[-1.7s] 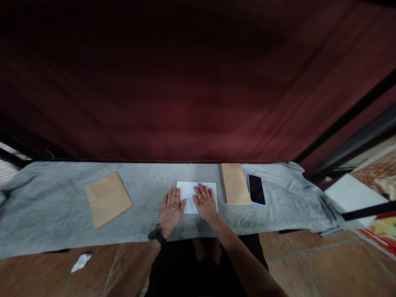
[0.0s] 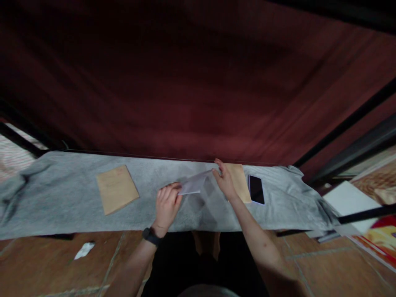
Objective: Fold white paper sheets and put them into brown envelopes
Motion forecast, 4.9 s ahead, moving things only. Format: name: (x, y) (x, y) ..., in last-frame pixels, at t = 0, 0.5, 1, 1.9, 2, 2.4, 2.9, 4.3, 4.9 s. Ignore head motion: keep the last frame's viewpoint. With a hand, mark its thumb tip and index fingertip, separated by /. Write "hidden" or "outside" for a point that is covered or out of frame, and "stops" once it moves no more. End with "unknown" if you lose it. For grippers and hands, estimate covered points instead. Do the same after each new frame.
white paper sheet: (195, 183) (193, 198) (193, 199) (192, 199) (192, 199) (192, 199) (193, 198) (200, 189) (190, 195)
left hand: (181, 194)/(182, 193) (194, 217)/(201, 211) (200, 201)/(201, 191) (197, 188)/(198, 179) (191, 186)/(191, 178) (188, 206)/(186, 193) (192, 226)/(195, 209) (189, 192)/(189, 190) (193, 204)/(187, 206)
right hand: (216, 171)/(214, 164) (205, 211)/(202, 202) (202, 214)/(201, 204) (202, 213)/(200, 202) (202, 213)/(200, 203) (202, 214)/(200, 202) (202, 214)/(201, 203) (224, 186)/(228, 173) (210, 194)/(216, 186)

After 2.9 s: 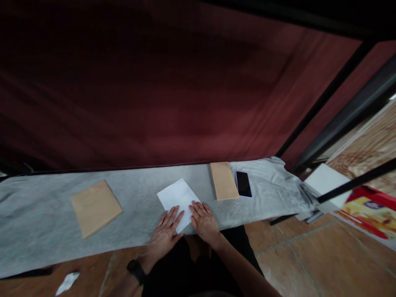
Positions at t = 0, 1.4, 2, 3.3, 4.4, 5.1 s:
white paper sheet: (181, 204) (184, 193) (177, 201) (186, 200) stops
left hand: (182, 233)/(184, 214) (174, 198)/(174, 196) (180, 210)/(175, 212) (184, 212)/(184, 201) (168, 203)/(164, 194) (184, 198)/(183, 189)
right hand: (191, 219)/(189, 207) (208, 186)/(211, 173) (198, 197)/(203, 187) (192, 207)/(192, 196) (196, 206)/(198, 194) (190, 201)/(189, 191)

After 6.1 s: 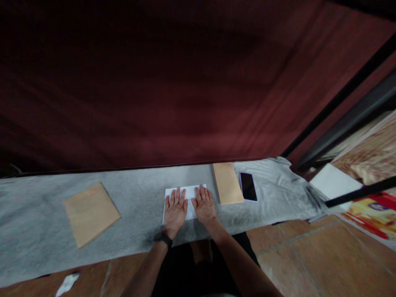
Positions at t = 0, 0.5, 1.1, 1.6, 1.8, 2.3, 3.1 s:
left hand: (185, 203)/(184, 191) (185, 203)/(183, 192) (190, 218)/(189, 205) (181, 223)/(180, 209) (178, 219)/(172, 206) (189, 199)/(185, 189) (182, 204)/(180, 192)
right hand: (194, 200)/(197, 189) (197, 203)/(200, 191) (197, 202)/(200, 191) (197, 224)/(198, 209) (200, 226)/(202, 209) (200, 225)/(202, 209) (192, 201)/(192, 190)

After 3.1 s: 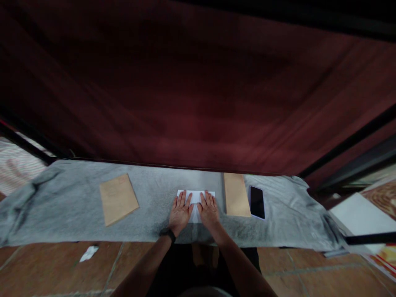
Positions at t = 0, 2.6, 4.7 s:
left hand: (191, 206)/(191, 195) (194, 211)/(192, 200) (180, 219)/(181, 207)
right hand: (200, 205)/(201, 195) (214, 203)/(212, 201) (210, 209)/(210, 208)

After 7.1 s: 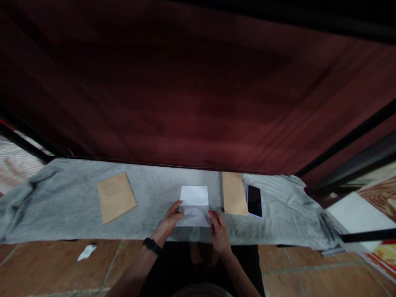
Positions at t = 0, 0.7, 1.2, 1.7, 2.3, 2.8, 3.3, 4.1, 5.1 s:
white paper sheet: (194, 206) (193, 208) (194, 209) (194, 209) (194, 209) (193, 205) (194, 200) stops
left hand: (183, 214)/(182, 203) (202, 208)/(206, 199) (182, 231)/(187, 215) (177, 232)/(189, 220) (178, 232)/(189, 220) (182, 217)/(184, 215) (182, 203)/(182, 205) (183, 195)/(181, 197) (185, 195)/(182, 194)
right hand: (213, 228)/(208, 213) (210, 234)/(200, 218) (208, 231)/(201, 218) (210, 221)/(201, 213) (201, 198)/(199, 190) (210, 224)/(205, 218) (209, 205)/(208, 206) (209, 200)/(208, 203) (196, 201)/(198, 191)

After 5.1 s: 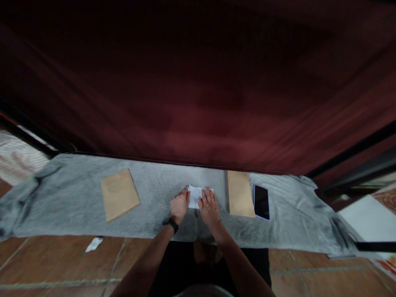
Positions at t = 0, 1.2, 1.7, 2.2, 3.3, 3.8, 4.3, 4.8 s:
left hand: (189, 194)/(186, 193) (204, 203)/(205, 193) (198, 201)/(194, 190) (198, 202)/(194, 190) (187, 201)/(186, 190) (186, 204)/(188, 194) (194, 217)/(201, 208) (191, 200)/(189, 201)
right hand: (200, 201)/(202, 191) (204, 204)/(204, 192) (206, 204)/(211, 193) (202, 215)/(204, 203) (206, 219)/(211, 205) (207, 214)/(207, 205) (209, 215)/(206, 205) (218, 203)/(216, 203)

